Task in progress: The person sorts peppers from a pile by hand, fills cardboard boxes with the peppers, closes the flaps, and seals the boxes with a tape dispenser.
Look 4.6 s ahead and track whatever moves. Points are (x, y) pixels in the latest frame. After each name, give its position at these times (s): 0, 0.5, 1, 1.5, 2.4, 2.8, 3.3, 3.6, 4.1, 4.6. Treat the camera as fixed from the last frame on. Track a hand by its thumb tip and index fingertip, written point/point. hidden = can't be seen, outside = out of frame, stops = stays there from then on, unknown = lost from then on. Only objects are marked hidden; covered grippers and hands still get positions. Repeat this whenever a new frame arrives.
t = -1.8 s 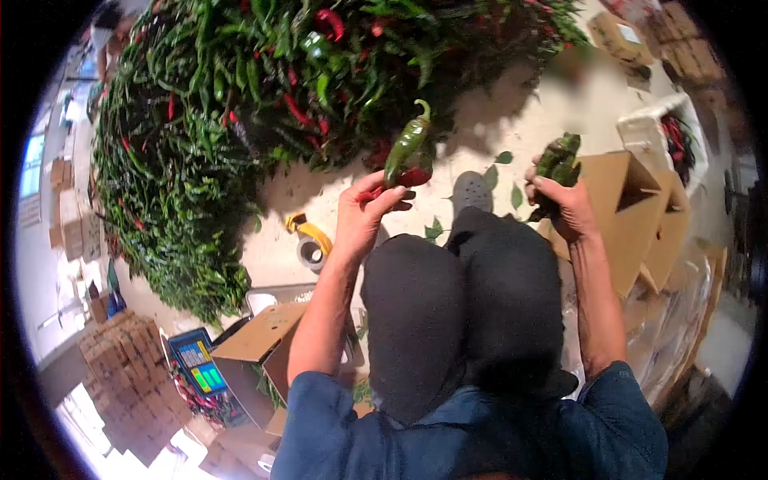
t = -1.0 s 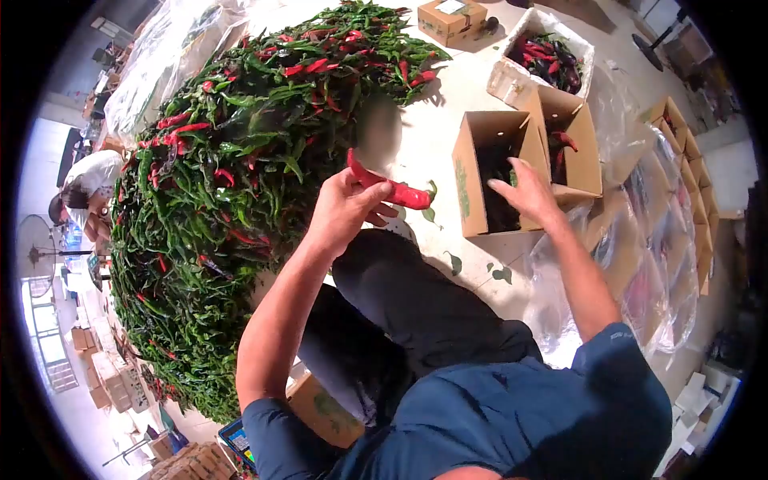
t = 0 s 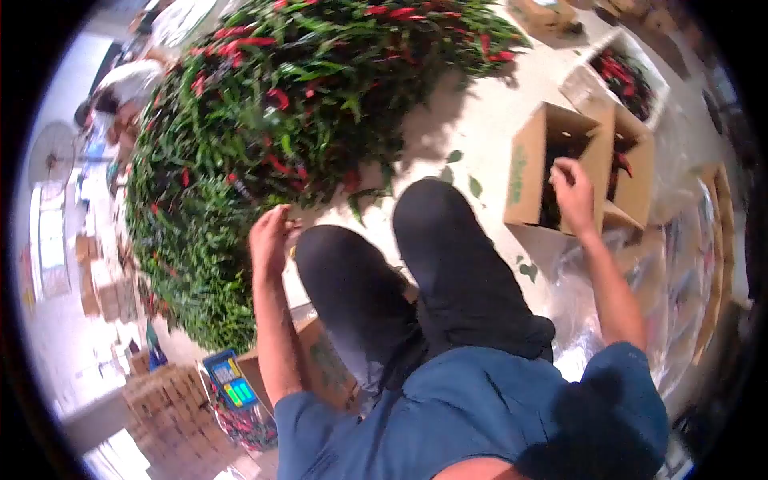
short red pepper: hidden (342, 183) hidden hidden (374, 198) (345, 186) (326, 174) (342, 185) (373, 206) (404, 213)
bunch of red and dark peppers: hidden hidden (308, 184) (308, 184) (308, 184) (306, 185) (317, 195) (325, 201) (337, 212) (351, 218)
slender red pepper: hidden hidden hidden hidden hidden hidden hidden hidden (350, 208) (374, 225)
left hand: (281, 209)/(289, 207) (328, 216)/(320, 211) (321, 197)/(314, 202) (316, 194)/(323, 197) (346, 277)/(341, 280) (319, 187)/(315, 190) (307, 185)/(302, 186) (306, 176)/(314, 176) (346, 210)/(351, 204) (352, 224)/(357, 217)
right hand: (555, 172)/(556, 162) (392, 189)/(399, 177) (363, 198)/(365, 197) (371, 207)/(384, 201) (371, 195)/(370, 194) (340, 184)/(343, 185) (316, 171)/(317, 173) (316, 168)/(319, 175) (358, 199)/(367, 205) (396, 206)/(400, 205)

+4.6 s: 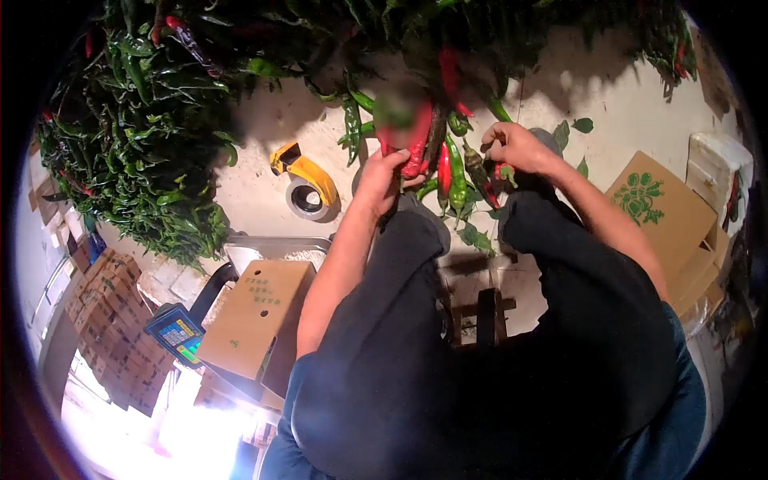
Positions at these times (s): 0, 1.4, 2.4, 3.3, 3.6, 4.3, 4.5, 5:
short red pepper: (500, 175) hidden (581, 149) (694, 340) hidden hidden hidden hidden
bunch of red and dark peppers: (410, 142) (404, 150) (447, 145) (716, 328) hidden hidden hidden hidden
slender red pepper: (444, 170) (444, 170) (573, 97) (730, 307) hidden hidden hidden hidden
left hand: (406, 151)/(413, 135) (418, 168)/(400, 154) (457, 168)/(446, 148) (698, 338)/(716, 304) (560, 135)/(549, 121) (410, 143)/(408, 136) (395, 142)/(393, 135) (365, 134)/(338, 105)
right hand: (489, 153)/(489, 148) (461, 93)/(477, 86) (574, 100)/(558, 89) (731, 324)/(735, 296) (694, 279)/(702, 267) (486, 104)/(485, 97) (529, 110)/(525, 103) (519, 163)/(508, 147)

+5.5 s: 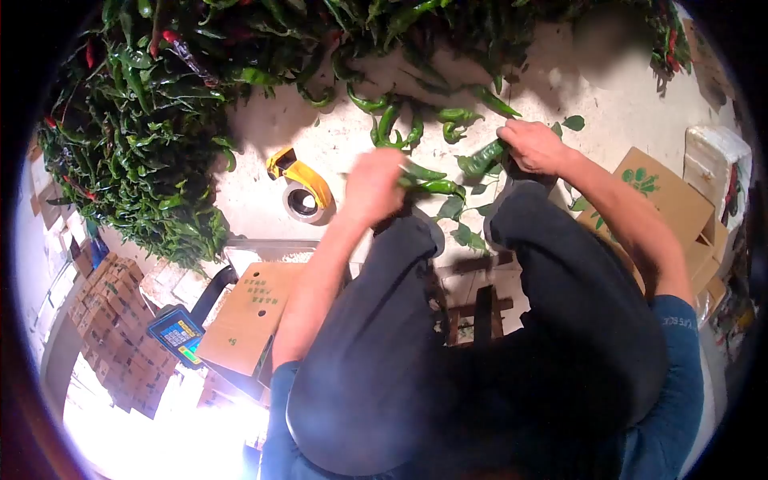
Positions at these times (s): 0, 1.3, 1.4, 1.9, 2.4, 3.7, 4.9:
bunch of green peppers: (430, 168) (389, 130) (393, 128) (139, 357) (231, 438) (255, 420) (255, 420)
long curved green pepper: hidden hidden hidden hidden hidden (255, 358) (232, 397)
left hand: (393, 182)/(399, 168) (396, 117)/(385, 98) (402, 121)/(395, 99) (212, 337)/(168, 290) (256, 421)/(236, 417) (259, 380)/(243, 364) (246, 430)/(235, 409)
right hand: (514, 149)/(507, 139) (402, 102)/(421, 119) (399, 94)/(417, 123) (177, 353)/(124, 285) (251, 437)/(214, 439) (429, 206)/(413, 155) (449, 176)/(430, 132)

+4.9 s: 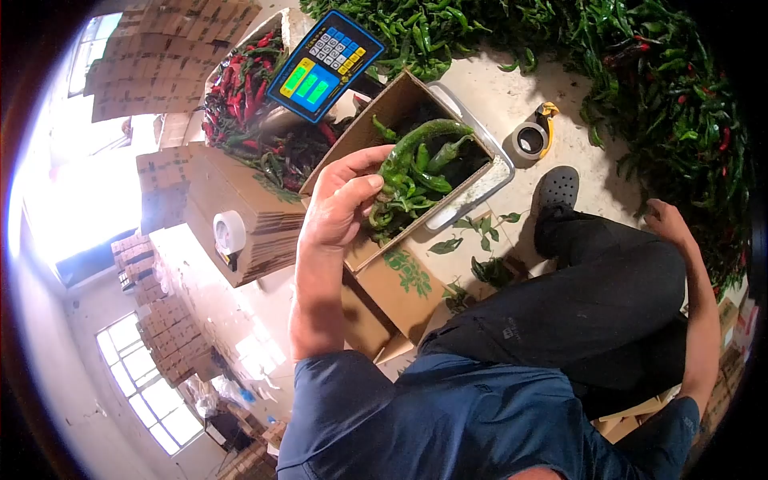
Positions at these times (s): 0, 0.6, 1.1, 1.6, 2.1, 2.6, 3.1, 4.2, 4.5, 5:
bunch of green peppers: (410, 186) (410, 186) (410, 186) (418, 182) (400, 195) (442, 162) (442, 162) hidden hidden hidden
long curved green pepper: (416, 138) (395, 146) (380, 171) hidden hidden hidden hidden hidden hidden hidden
handful of plump green peppers: hidden hidden hidden hidden hidden hidden (601, 119) (608, 169) (598, 147) (600, 156)
left hand: (379, 180)/(396, 149) (371, 175)/(390, 154) (343, 182)/(345, 172) (425, 165)/(413, 123) (438, 169)/(415, 127) (444, 174)/(432, 130) (596, 147)/(580, 120) (600, 175)/(600, 155) (594, 152)/(588, 135) (590, 162)/(594, 147)
right hand: (651, 219)/(652, 200) (649, 220)/(649, 200) (649, 219)/(649, 199) (648, 223)/(650, 204) (649, 220)/(650, 200) (661, 233)/(663, 215) (626, 176)/(636, 181) (610, 206)/(617, 190) (633, 209)/(640, 217) (618, 199)/(624, 200)

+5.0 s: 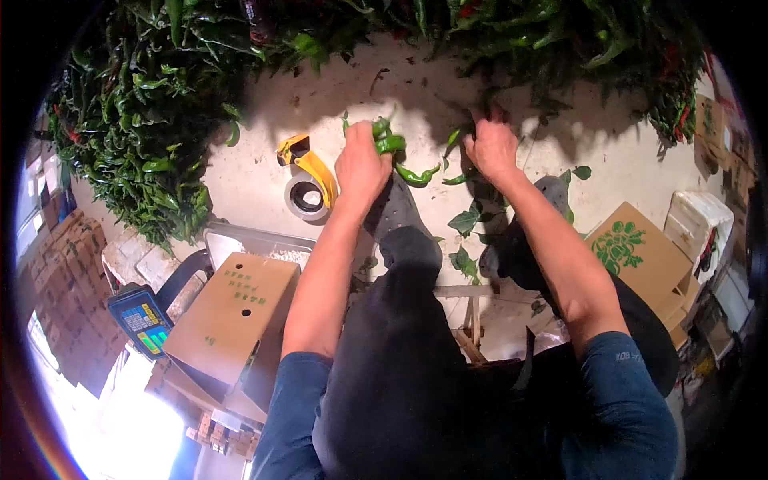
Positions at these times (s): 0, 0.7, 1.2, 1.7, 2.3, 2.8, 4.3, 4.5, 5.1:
handful of plump green peppers: (384, 137) (412, 185) (418, 182) (395, 141) (298, 202) (213, 394) (247, 361) stops
handful of thin green peppers: (456, 156) (468, 176) (494, 185) (525, 154) (550, 134) (533, 377) hidden hidden hidden
small green pepper: hidden hidden hidden hidden hidden (388, 314) (400, 134) (240, 271) hidden
left hand: (381, 153)/(370, 130) (411, 181)/(414, 174) (416, 180)/(419, 174) (379, 149)/(383, 139) (326, 216)/(300, 195) (219, 430)/(191, 418) (228, 409)/(214, 401) (263, 408)/(245, 374) (220, 417)/(221, 411)
right hand: (468, 139)/(479, 129) (481, 167)/(464, 144) (512, 180)/(505, 168) (533, 159)/(527, 138) (548, 147)/(554, 129) (527, 322)/(483, 175) (406, 154)/(414, 144) (240, 321)/(224, 295) (223, 455)/(192, 441)

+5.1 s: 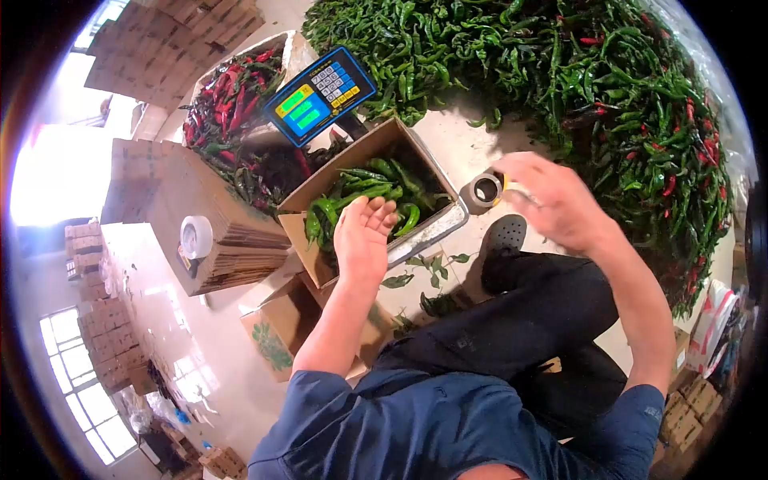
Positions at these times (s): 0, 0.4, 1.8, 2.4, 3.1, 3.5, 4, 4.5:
bunch of green peppers: hidden hidden (595, 221) (581, 243) (597, 246) (587, 232) (581, 230) (578, 166)
left hand: (363, 201)/(368, 199) (551, 223)/(551, 207) (607, 211)/(608, 196) (589, 226)/(592, 219) (604, 229)/(606, 229) (593, 232)/(598, 225) (589, 232)/(591, 228) (580, 167)/(589, 162)
right hand: (515, 198)/(502, 166) (599, 279)/(607, 263) (609, 228)/(618, 221) (591, 242)/(600, 239) (609, 242)/(601, 243) (595, 239)/(597, 227) (601, 226)/(592, 230) (626, 149)/(608, 155)

